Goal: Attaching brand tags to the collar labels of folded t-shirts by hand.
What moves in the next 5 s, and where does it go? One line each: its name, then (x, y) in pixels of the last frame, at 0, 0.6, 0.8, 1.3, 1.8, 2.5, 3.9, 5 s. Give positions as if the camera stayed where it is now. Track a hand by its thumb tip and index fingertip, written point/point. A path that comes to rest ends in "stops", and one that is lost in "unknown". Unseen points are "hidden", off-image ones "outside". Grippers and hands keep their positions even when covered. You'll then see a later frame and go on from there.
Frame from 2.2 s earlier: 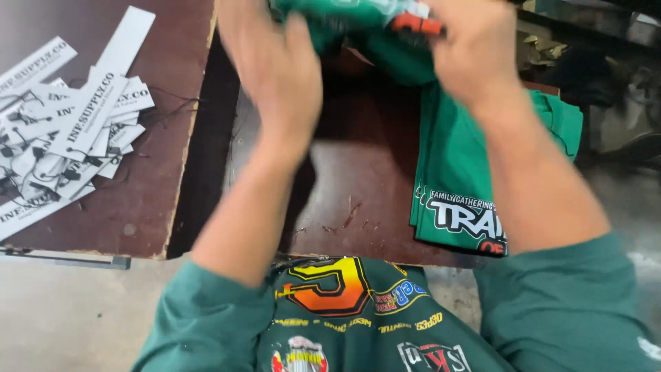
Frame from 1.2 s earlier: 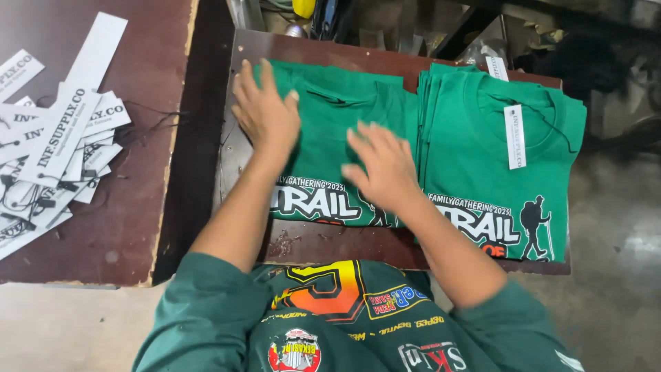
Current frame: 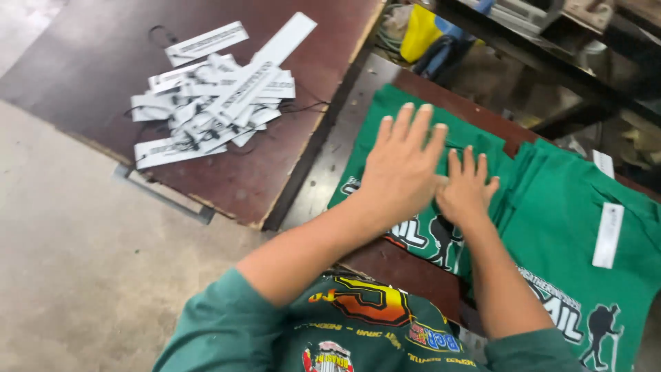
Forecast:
white brand tag with black string: (246, 93) (249, 86) (242, 67) outside (451, 40) (399, 156) (398, 168) (397, 170)
left hand: (436, 181)/(440, 126) (237, 113)/(214, 106) (225, 91)/(209, 101) outside (447, 19)/(448, 40) (428, 199)/(435, 174) (437, 202)/(437, 203) (424, 204)/(423, 206)
right hand: (439, 179)/(452, 153) (433, 175)/(452, 155) (433, 175)/(453, 154) (434, 176)/(452, 156) (418, 186)/(435, 126) (438, 218)/(430, 212) (442, 208)/(442, 189) (441, 197)/(439, 196)

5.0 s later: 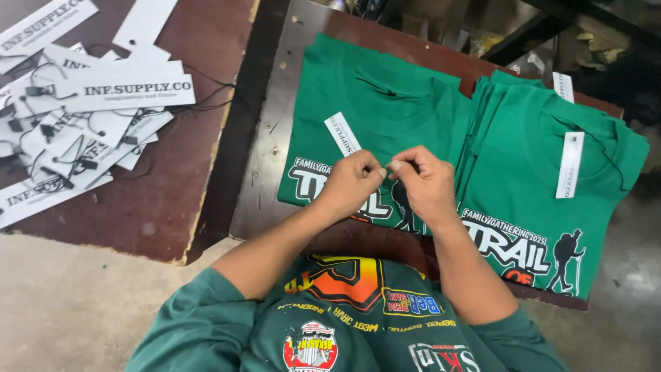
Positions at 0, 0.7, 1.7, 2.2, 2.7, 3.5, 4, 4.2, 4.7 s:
white brand tag with black string: (345, 138) (344, 131) (356, 149) stops
left hand: (380, 172)/(380, 173) (383, 149)/(384, 149) (378, 80)/(373, 83) (378, 79)/(372, 81) (385, 83)/(380, 85) (384, 80)/(379, 82) (383, 77)/(379, 78) (383, 80)/(376, 81) (382, 85)/(375, 86)
right hand: (395, 163)/(393, 162) (409, 141)/(402, 139) (397, 91)/(400, 84) (394, 88)/(398, 84) (401, 81)/(404, 84) (399, 90)/(402, 76) (405, 92)/(409, 87) (413, 73)/(416, 71) (417, 72)/(420, 62)

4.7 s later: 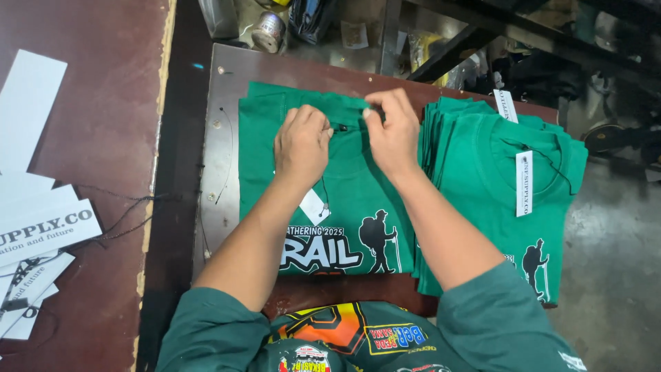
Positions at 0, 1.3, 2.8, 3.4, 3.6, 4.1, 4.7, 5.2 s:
white brand tag with black string: (312, 204) (325, 200) stops
right hand: (365, 114)/(365, 105) (350, 132)/(359, 130) (349, 133)/(356, 131) (355, 130)/(361, 135) (356, 129)/(362, 134) (349, 133)/(351, 127) (350, 128)/(354, 131) (350, 128)/(354, 131)

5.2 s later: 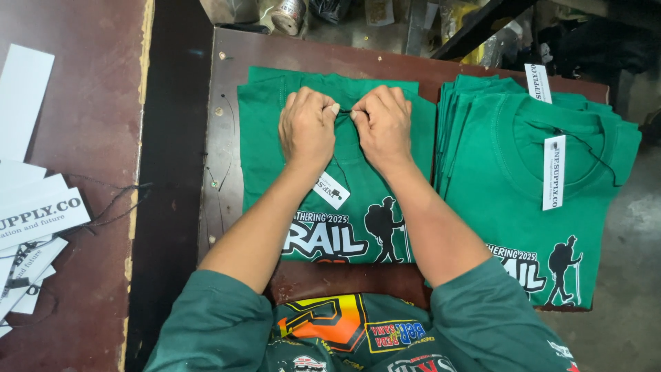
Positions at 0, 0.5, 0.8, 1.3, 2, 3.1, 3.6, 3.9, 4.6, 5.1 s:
white brand tag with black string: (328, 188) (329, 188) (329, 188) (330, 189) (329, 189) (323, 190) (305, 185) (310, 192) stops
left hand: (335, 107)/(328, 111) (336, 107)/(328, 112) (336, 107)/(328, 112) (337, 108)/(328, 113) (339, 109)/(329, 115) (336, 120)/(333, 117) (328, 107)/(327, 108) (333, 123)/(328, 120) (334, 116)/(329, 118) (336, 117)/(331, 118)
right hand: (353, 111)/(358, 114) (353, 110)/(359, 115) (353, 111)/(360, 116) (354, 111)/(361, 118) (353, 112)/(361, 118) (378, 111)/(366, 108) (382, 116)/(368, 111) stops

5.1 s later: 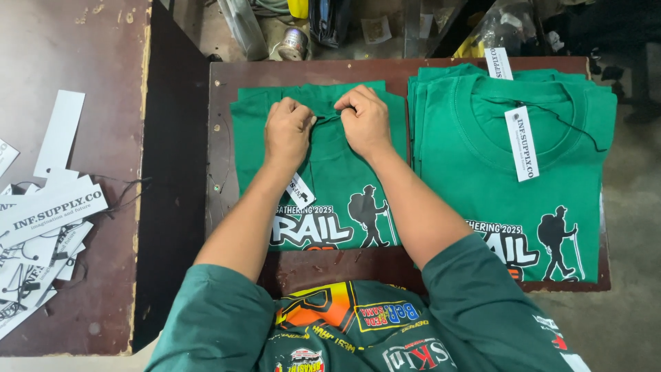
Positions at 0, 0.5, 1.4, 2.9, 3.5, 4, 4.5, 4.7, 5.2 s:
left hand: (314, 119)/(309, 120) (318, 118)/(309, 124) (316, 121)/(310, 122) (314, 117)/(315, 110) (311, 114)/(310, 99) (309, 105)/(304, 100) (305, 105)/(300, 98) (303, 105)/(299, 95) (319, 117)/(314, 112)
right hand: (351, 110)/(339, 110) (349, 110)/(338, 110) (343, 114)/(335, 112) (339, 116)/(333, 112) (334, 114)/(332, 98) (332, 110)/(335, 104) (334, 108)/(331, 103) (333, 110)/(330, 105) (329, 115)/(326, 105)

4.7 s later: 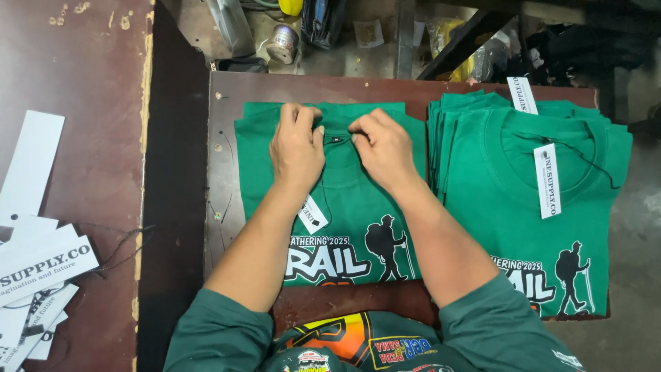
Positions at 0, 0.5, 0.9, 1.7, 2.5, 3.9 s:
white brand tag with black string: (309, 211) (306, 213) (307, 214) (308, 214) (313, 208) (317, 178)
left hand: (320, 130)/(318, 120) (337, 144)/(333, 139) (333, 132)/(326, 141) (333, 135)/(326, 140) (323, 128)/(326, 123) (324, 125)/(322, 127)
right hand: (354, 138)/(351, 133) (348, 142)/(346, 132) (346, 138)/(344, 136) (347, 133)/(353, 137) (370, 120)/(374, 125) (412, 150)/(417, 152)

